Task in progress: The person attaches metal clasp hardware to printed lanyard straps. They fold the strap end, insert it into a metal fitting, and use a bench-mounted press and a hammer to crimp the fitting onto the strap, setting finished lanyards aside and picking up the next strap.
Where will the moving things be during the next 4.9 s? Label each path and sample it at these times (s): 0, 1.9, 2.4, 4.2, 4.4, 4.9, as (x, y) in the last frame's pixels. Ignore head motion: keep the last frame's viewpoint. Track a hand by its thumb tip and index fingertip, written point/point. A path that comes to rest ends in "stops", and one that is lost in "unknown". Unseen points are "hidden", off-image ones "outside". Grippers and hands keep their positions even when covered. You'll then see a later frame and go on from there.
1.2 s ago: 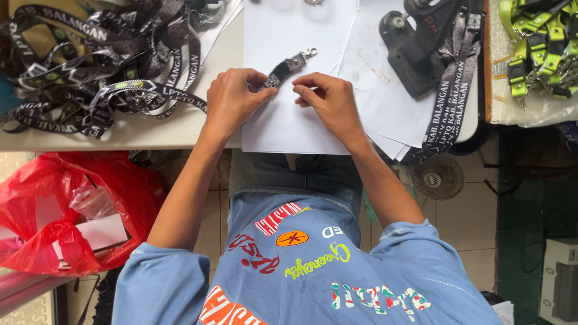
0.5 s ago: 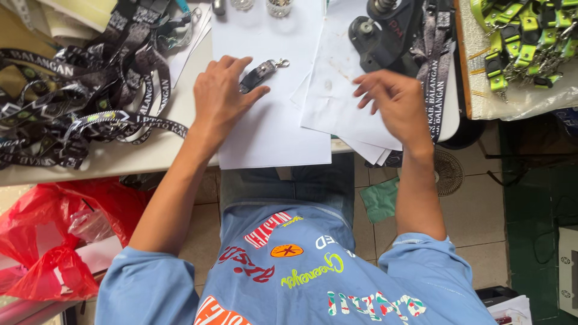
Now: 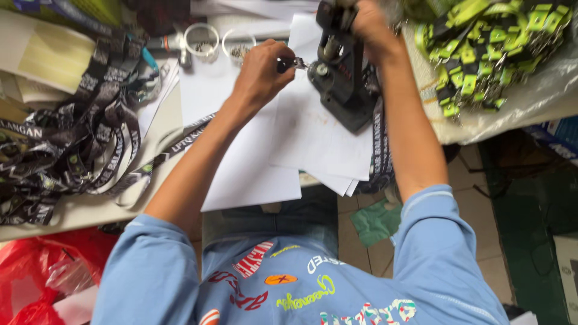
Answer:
black printed lanyard with buckle and clasp: (201, 128) (232, 120) (229, 124) (222, 125) (221, 124) (235, 110)
metal hand press lever: hidden hidden (416, 49) outside stops
left hand: (290, 68)/(288, 57) (320, 75)/(317, 68) (321, 76)/(315, 70) (289, 78)/(287, 77) (289, 74)/(291, 72) (304, 46)/(305, 42)
right hand: (342, 10)/(333, 10) (474, 44)/(484, 36) (423, 66)/(435, 67) unknown

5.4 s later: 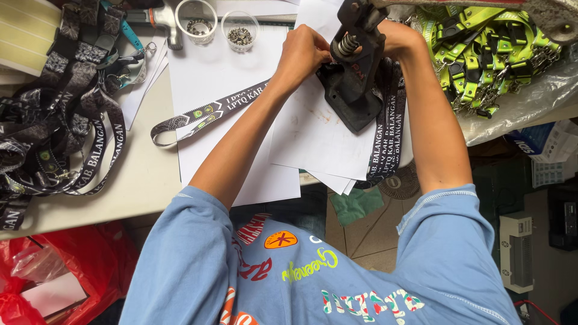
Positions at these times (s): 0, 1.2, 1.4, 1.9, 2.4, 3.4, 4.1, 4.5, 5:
black printed lanyard with buckle and clasp: (239, 100) (238, 101) (237, 104) (243, 97) (243, 97) (234, 85) (236, 156) (257, 188) (250, 186)
metal hand press lever: (488, 5) (477, 32) (475, 38) (429, 58) (387, 60) outside hidden hidden hidden
left hand: (329, 55)/(328, 50) (331, 70)/(330, 58) (331, 72)/(330, 60) (382, 81)/(385, 38) (439, 157)/(463, 115) (323, 46)/(320, 40) (305, 120)/(306, 114) (332, 156)/(332, 152) (327, 162)/(327, 161)
right hand: (349, 52)/(348, 45) (502, 38)/(510, 33) (469, 65)/(478, 66) (437, 74)/(446, 80) (413, 39)/(415, 47) unknown

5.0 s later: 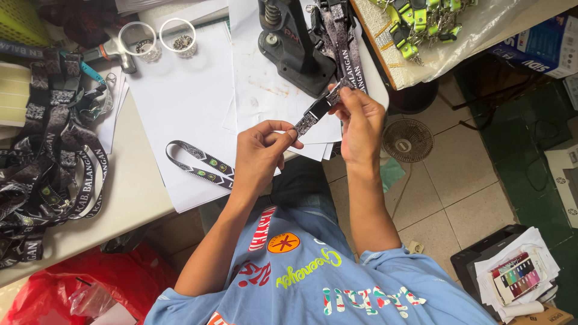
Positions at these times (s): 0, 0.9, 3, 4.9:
black printed lanyard with buckle and clasp: (233, 176) (276, 137) (359, 92) hidden
left hand: (292, 130)/(294, 130) (260, 136)/(253, 147) (356, 170)/(352, 162) (226, 198)/(228, 203)
right hand: (346, 90)/(335, 91) (383, 121)/(371, 135) (374, 36)/(381, 38) unknown

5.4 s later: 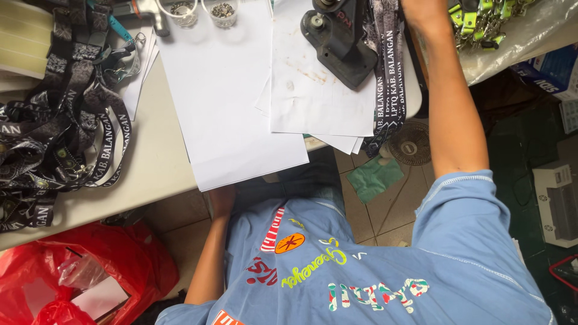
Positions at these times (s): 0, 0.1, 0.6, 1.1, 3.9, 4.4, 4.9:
black printed lanyard with buckle and clasp: hidden hidden hidden (115, 72) (193, 129) (160, 148) (172, 138)
left hand: (235, 177)/(235, 178) (234, 175)/(236, 177) (235, 168)/(234, 160) (242, 198)/(239, 186) (182, 119)/(179, 106) (219, 110)/(216, 99) (245, 107)/(237, 95)

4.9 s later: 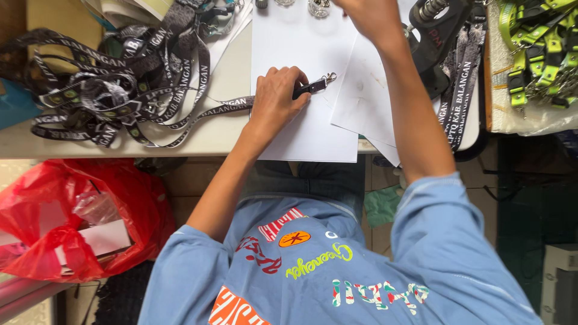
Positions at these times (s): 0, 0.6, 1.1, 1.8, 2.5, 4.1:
black printed lanyard with buckle and clasp: (233, 105) (235, 103) (236, 98) (242, 84) (229, 90) (213, 108)
left hand: (307, 97)/(303, 84) (311, 95)/(309, 86) (319, 87)/(310, 82) (317, 79)/(310, 69) (303, 85)/(296, 75) (297, 96)/(294, 86)

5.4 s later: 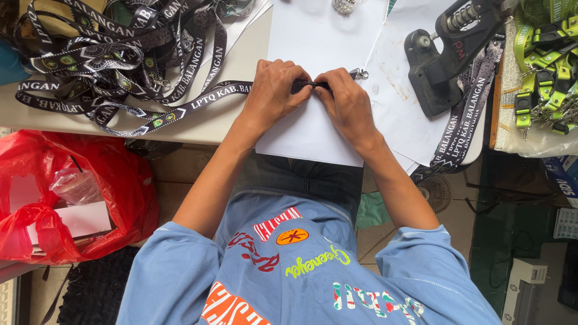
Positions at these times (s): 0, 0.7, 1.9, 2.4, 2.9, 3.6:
black printed lanyard with buckle and clasp: (221, 92) (222, 93) (216, 109) (214, 109) (214, 109) (244, 107)
left hand: (311, 89)/(306, 83) (310, 90)/(307, 85) (286, 94)/(283, 85) (287, 91)/(284, 83) (285, 91)/(283, 79) (325, 91)/(321, 84)

